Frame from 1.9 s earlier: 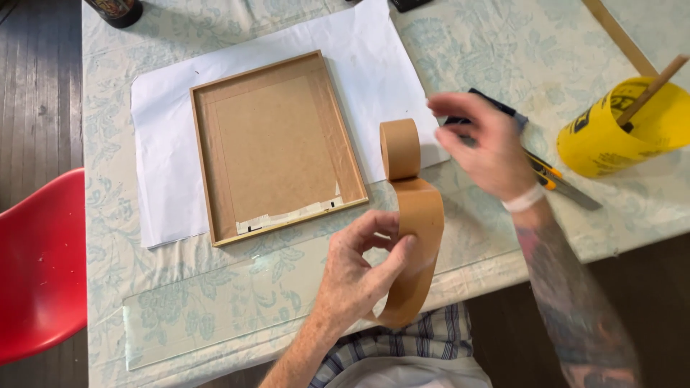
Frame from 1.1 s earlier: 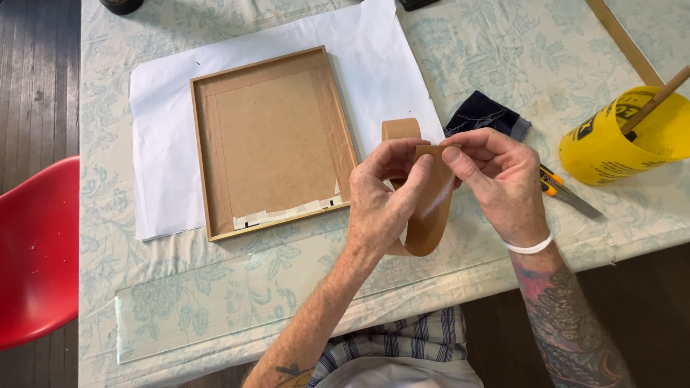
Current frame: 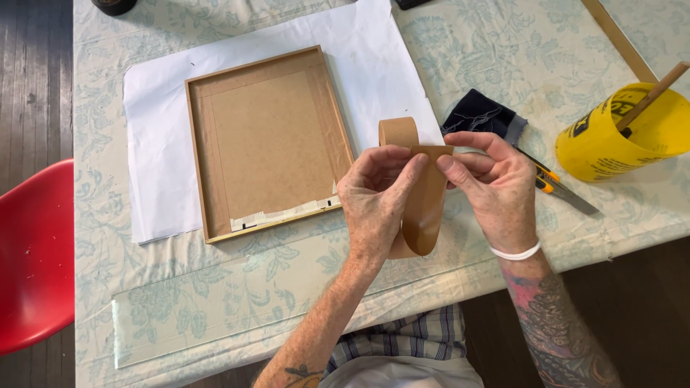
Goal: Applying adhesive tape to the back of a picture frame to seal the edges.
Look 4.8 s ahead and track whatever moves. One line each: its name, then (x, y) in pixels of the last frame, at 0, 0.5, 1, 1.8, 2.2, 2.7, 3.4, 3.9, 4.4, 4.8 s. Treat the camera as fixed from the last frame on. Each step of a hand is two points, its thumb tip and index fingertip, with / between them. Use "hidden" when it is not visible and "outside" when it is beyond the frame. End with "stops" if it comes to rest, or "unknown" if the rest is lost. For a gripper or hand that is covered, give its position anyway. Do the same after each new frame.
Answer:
strip of brown paper tape: (425, 210) (423, 213) (427, 226) (425, 227) (425, 224) (423, 226) (420, 225) (428, 237) (426, 229) (421, 222)
black and orange utility knife: (550, 181) (550, 181) (550, 181) (550, 181) (550, 181) (550, 181) (550, 181) (550, 181) (528, 164) (586, 183)
left hand: (425, 157)/(409, 152) (425, 162)/(411, 157) (438, 174)/(430, 167) (422, 176)/(417, 168) (434, 176)/(436, 169) (393, 175)/(395, 167) (420, 189)/(422, 185) (433, 200)/(435, 197) (415, 206)/(418, 199) (422, 201)/(419, 172)
right hand: (439, 160)/(446, 138) (443, 159)/(442, 150) (435, 167)/(437, 161) (439, 174)/(441, 172) (440, 176)/(442, 170) (442, 180)/(443, 174) (444, 187)/(444, 182) (442, 191)/(442, 182) (518, 188)/(526, 156) (574, 222)/(599, 176)

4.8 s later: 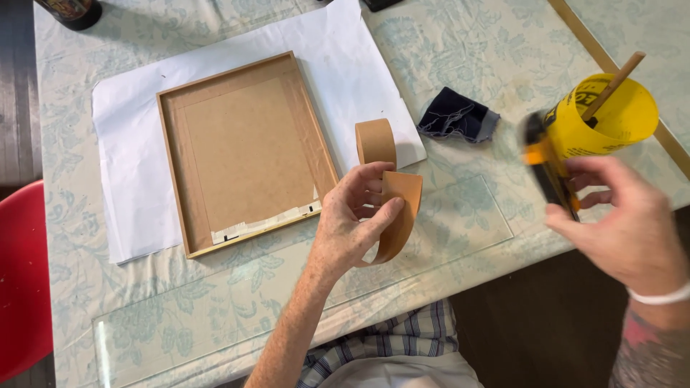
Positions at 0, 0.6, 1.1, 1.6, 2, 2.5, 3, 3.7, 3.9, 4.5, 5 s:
roll of brown paper tape: (375, 143) (375, 143) (375, 143) (375, 143) (375, 143) (375, 143) (375, 143) (375, 143) (375, 143) (367, 143) (350, 129)
strip of brown paper tape: (399, 221) (397, 219) (399, 219) (407, 222) (406, 224) (407, 229) (406, 235) (375, 161) (364, 155) (329, 175) (302, 275)
black and orange utility knife: (552, 172) (594, 175) (543, 140) (504, 141) (507, 141) (511, 148) (510, 150) (536, 168) (509, 177) (491, 193) (491, 193)
left hand: (398, 200)/(395, 172) (392, 195)/(395, 179) (394, 193)/(399, 181) (416, 202)/(414, 185) (418, 204)/(414, 193) (415, 208)/(408, 200) (416, 211)/(405, 210) (371, 133)/(377, 128) (364, 110)/(368, 115) (335, 126)/(340, 140) (300, 233)/(307, 244)
right hand: (548, 210)/(567, 164) (554, 186)/(566, 155) (513, 145)/(510, 144) (472, 145)/(470, 142) (480, 141)/(475, 140) (489, 145)/(480, 147) (490, 147)/(484, 148) (520, 181)/(529, 157) (498, 191)/(510, 155) (392, 151)/(364, 106) (365, 121)/(363, 99)

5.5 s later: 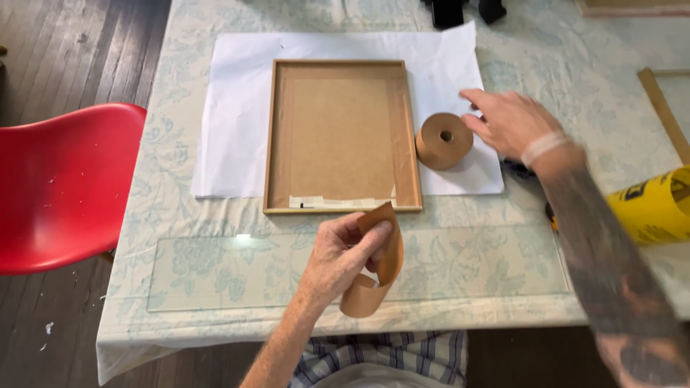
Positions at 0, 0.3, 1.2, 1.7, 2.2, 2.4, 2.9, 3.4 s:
strip of brown paper tape: (384, 264) (399, 265) (424, 286) (452, 263) (428, 227) (438, 244) (444, 306) (453, 274)
left hand: (387, 227)/(382, 247) (404, 230)/(384, 237) (418, 221)/(436, 218) (372, 201)/(374, 189) (324, 232)/(321, 225) (344, 292)/(334, 289) (424, 233)/(446, 217) (422, 246)/(423, 233)
right hand: (458, 122)/(452, 103) (414, 223)/(402, 210) (417, 249)/(425, 232) (488, 304)/(497, 288) (534, 248)/(533, 245) (524, 208)/(518, 192) (418, 265)/(427, 261) (456, 288)/(470, 272)

